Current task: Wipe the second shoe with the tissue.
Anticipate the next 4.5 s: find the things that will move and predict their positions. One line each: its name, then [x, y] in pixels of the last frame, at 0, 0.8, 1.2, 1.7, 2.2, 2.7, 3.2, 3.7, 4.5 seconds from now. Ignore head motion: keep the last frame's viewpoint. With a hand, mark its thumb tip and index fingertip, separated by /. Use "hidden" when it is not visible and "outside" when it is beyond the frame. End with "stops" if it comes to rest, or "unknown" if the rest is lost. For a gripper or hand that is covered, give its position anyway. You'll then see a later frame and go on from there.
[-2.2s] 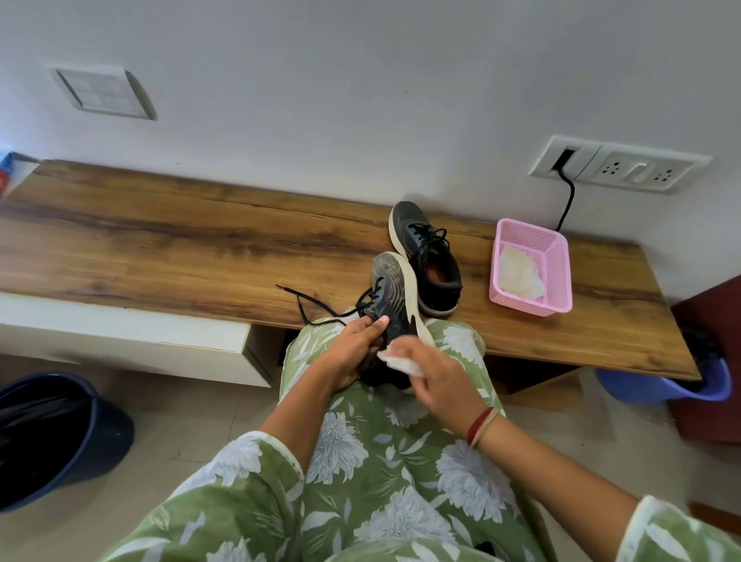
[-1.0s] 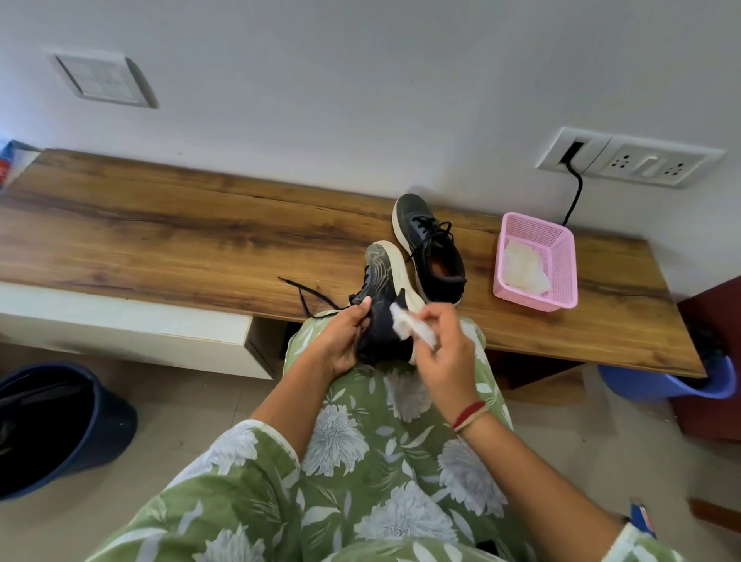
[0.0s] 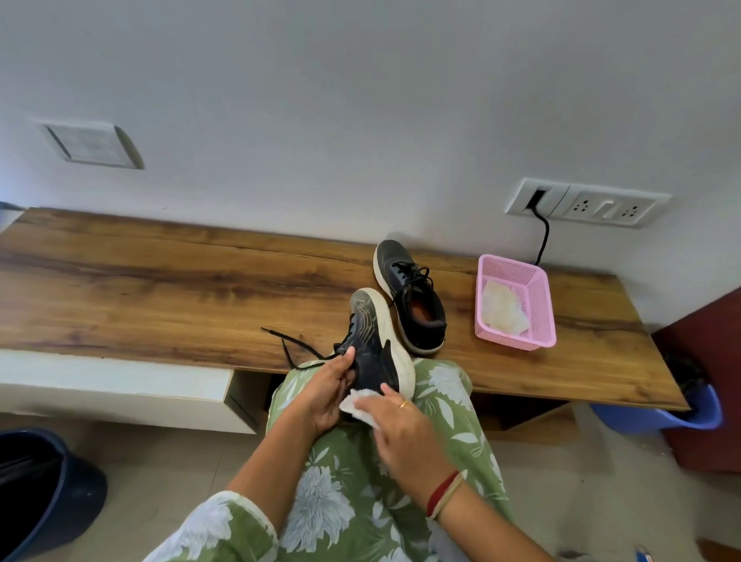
black and grey sneaker with white sole: [374, 346] [373, 351] [377, 352] [376, 352] [374, 354] [382, 362] [376, 366] [382, 366] [380, 361]
crumpled white tissue: [360, 406] [403, 368] [364, 413] [367, 389] [349, 422] [389, 396] [391, 368] [407, 351] [382, 379]
left hand: [358, 353]/[374, 360] [358, 352]/[372, 359] [358, 354]/[371, 363] [358, 352]/[377, 364] [362, 350]/[362, 363] [373, 363]/[383, 367] [369, 363]/[373, 371] stops
right hand: [373, 413]/[354, 401] [415, 381]/[397, 359] [377, 426]/[356, 414] [383, 404]/[365, 391] [366, 434]/[342, 426] [404, 420]/[382, 397] [399, 378]/[386, 360] [407, 356]/[396, 348] [389, 386]/[376, 377]

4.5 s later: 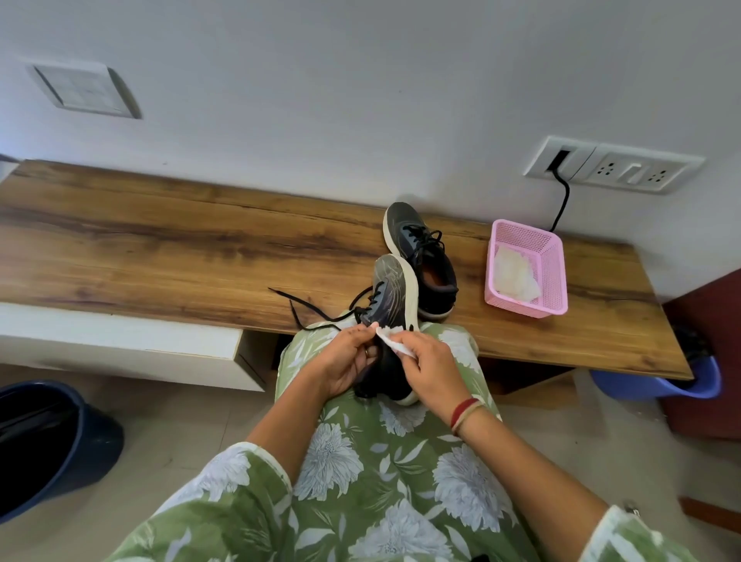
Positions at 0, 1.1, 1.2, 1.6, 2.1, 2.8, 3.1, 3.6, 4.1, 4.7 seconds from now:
crumpled white tissue: [394, 342] [386, 350] [397, 349] [385, 314] [389, 303] [383, 321] [397, 295] [390, 303] [454, 306] [397, 305]
left hand: [378, 329]/[382, 336] [375, 323]/[393, 330] [377, 322]/[394, 330] [371, 319]/[395, 328] [377, 322]/[394, 324] [379, 332]/[391, 333] [382, 329]/[391, 327] [383, 331]/[394, 327] [408, 307]/[416, 323] [367, 311]/[406, 317]
right hand: [401, 349]/[387, 340] [407, 361]/[387, 350] [411, 351]/[393, 349] [396, 319]/[385, 315] [400, 304]/[389, 300] [392, 327]/[382, 325] [404, 299]/[394, 293] [400, 309]/[389, 307] [461, 294]/[452, 286] [409, 317]/[393, 297]

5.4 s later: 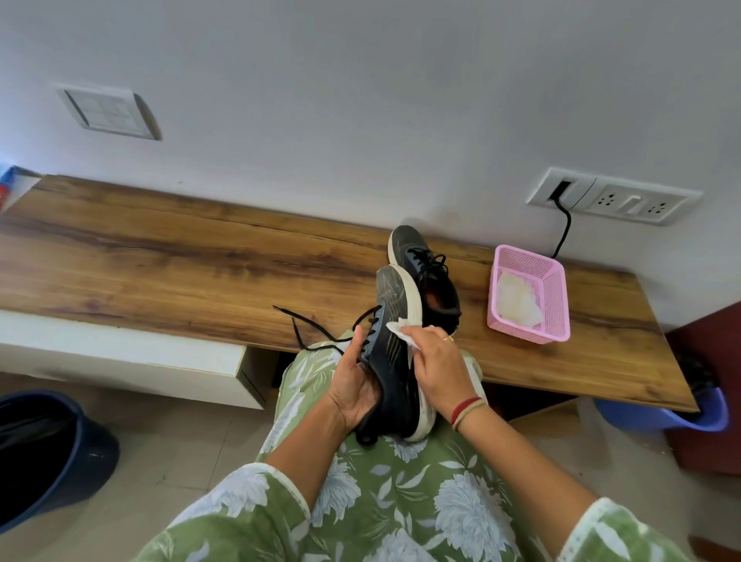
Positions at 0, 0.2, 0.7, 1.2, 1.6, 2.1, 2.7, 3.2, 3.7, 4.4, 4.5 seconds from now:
crumpled white tissue: [402, 331] [418, 322] [398, 354] [425, 326] [381, 304] [388, 310] [377, 327] [386, 330] [385, 331] [396, 351] [434, 336]
left hand: [364, 329]/[407, 341] [367, 327]/[409, 340] [371, 329]/[408, 343] [386, 344]/[417, 355] [396, 358]/[403, 351] [400, 358]/[406, 348] [397, 357]/[407, 350] [399, 357]/[408, 349] [401, 359]/[409, 350] [403, 364]/[410, 357] [399, 353]/[412, 354]
right hand: [419, 347]/[401, 331] [426, 316]/[414, 309] [417, 354]/[397, 345] [432, 312]/[417, 309] [398, 311]/[383, 295] [400, 323]/[390, 309] [391, 337]/[377, 327] [401, 344]/[384, 334] [402, 346]/[384, 335] [409, 349]/[392, 346] [443, 328]/[430, 316]

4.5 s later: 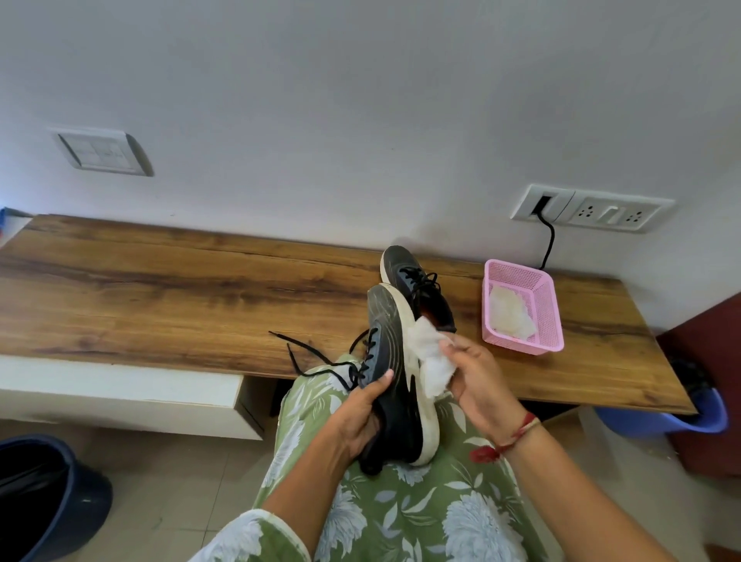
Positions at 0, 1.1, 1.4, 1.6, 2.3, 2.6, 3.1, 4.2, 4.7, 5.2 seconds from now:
black and grey sneaker with white sole: [394, 373] [359, 390] [359, 402] [349, 400] [343, 394] [350, 395] [344, 393] [338, 342] [338, 338] [331, 346]
crumpled white tissue: [431, 355] [413, 342] [413, 342] [393, 365] [377, 400] [387, 341] [379, 339] [445, 368] [429, 371] [403, 359]
left hand: [397, 373]/[410, 373] [376, 384]/[375, 376] [371, 396]/[375, 386] [365, 398]/[357, 380] [363, 375]/[361, 388] [343, 322]/[369, 371] [329, 318]/[370, 369] [361, 315]/[336, 323] [362, 318]/[332, 322] [343, 323]/[305, 330]
right hand: [439, 346]/[425, 335] [422, 361]/[411, 334] [437, 355]/[422, 332] [421, 377]/[401, 359] [404, 397]/[375, 381] [402, 356]/[390, 340] [396, 355]/[383, 341] [449, 358]/[441, 345] [432, 363]/[423, 354] [405, 343]/[395, 350]

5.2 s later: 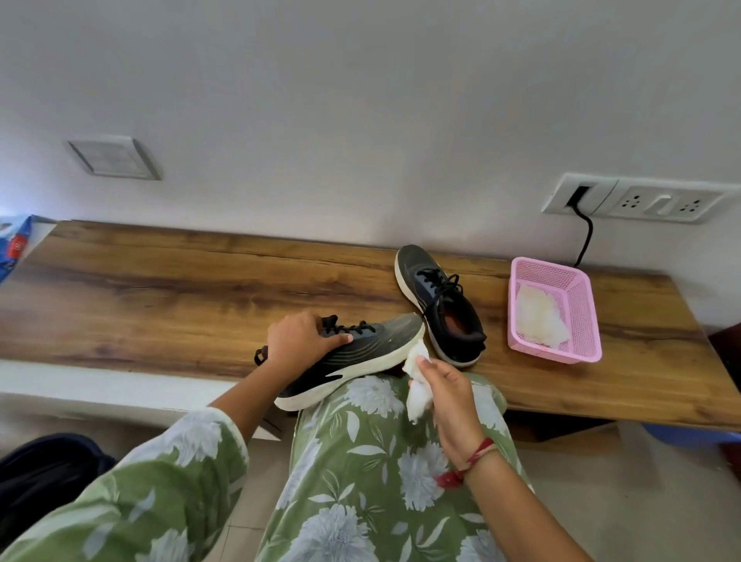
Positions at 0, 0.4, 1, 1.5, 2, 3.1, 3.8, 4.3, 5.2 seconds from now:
black and grey sneaker with white sole: [342, 358] [338, 363] [337, 358] [341, 359] [341, 358] [338, 357] [349, 353] [349, 355] [357, 361]
crumpled white tissue: [417, 377] [407, 341] [366, 349] [383, 342] [375, 329] [347, 350] [445, 388] [447, 378] [466, 361]
left hand: [354, 334]/[315, 340] [356, 352]/[315, 348] [348, 337]/[323, 348] [348, 333]/[320, 350] [344, 328]/[324, 346] [346, 331]/[325, 349] [382, 356]/[357, 330] [383, 360]/[358, 332] [384, 352]/[371, 329]
right hand: [419, 359]/[409, 367] [410, 345]/[410, 334] [379, 369]/[360, 357] [388, 367]/[378, 349] [382, 346]/[370, 331] [352, 369]/[339, 358] [449, 377]/[443, 365] [451, 363]/[448, 351] [463, 349]/[466, 341]

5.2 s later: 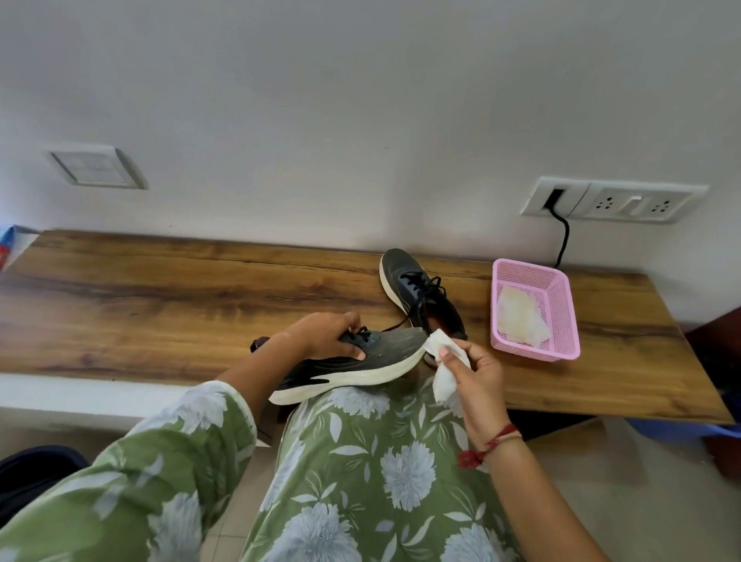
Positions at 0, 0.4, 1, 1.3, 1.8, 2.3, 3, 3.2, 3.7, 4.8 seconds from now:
black and grey sneaker with white sole: [340, 364] [342, 364] [350, 372] [352, 388] [347, 409] [355, 416] [349, 414] [352, 414] [346, 396] [356, 386]
crumpled white tissue: [445, 360] [413, 338] [403, 348] [436, 348] [436, 357] [450, 373] [456, 370] [434, 374] [403, 382] [452, 370]
left hand: [366, 354]/[354, 332] [380, 356]/[350, 346] [385, 341]/[354, 340] [396, 352]/[358, 351] [393, 379]/[355, 371] [398, 394]/[362, 378] [389, 388]/[352, 376] [394, 392]/[357, 378] [389, 382]/[354, 371] [414, 377]/[382, 366]
right hand: [442, 348]/[445, 341] [425, 340]/[415, 331] [418, 365]/[406, 345] [445, 373]/[438, 347] [450, 380]/[434, 359] [461, 401]/[448, 371] [470, 398]/[459, 368] [445, 403]/[428, 371] [414, 414]/[396, 389] [454, 373]/[450, 355]

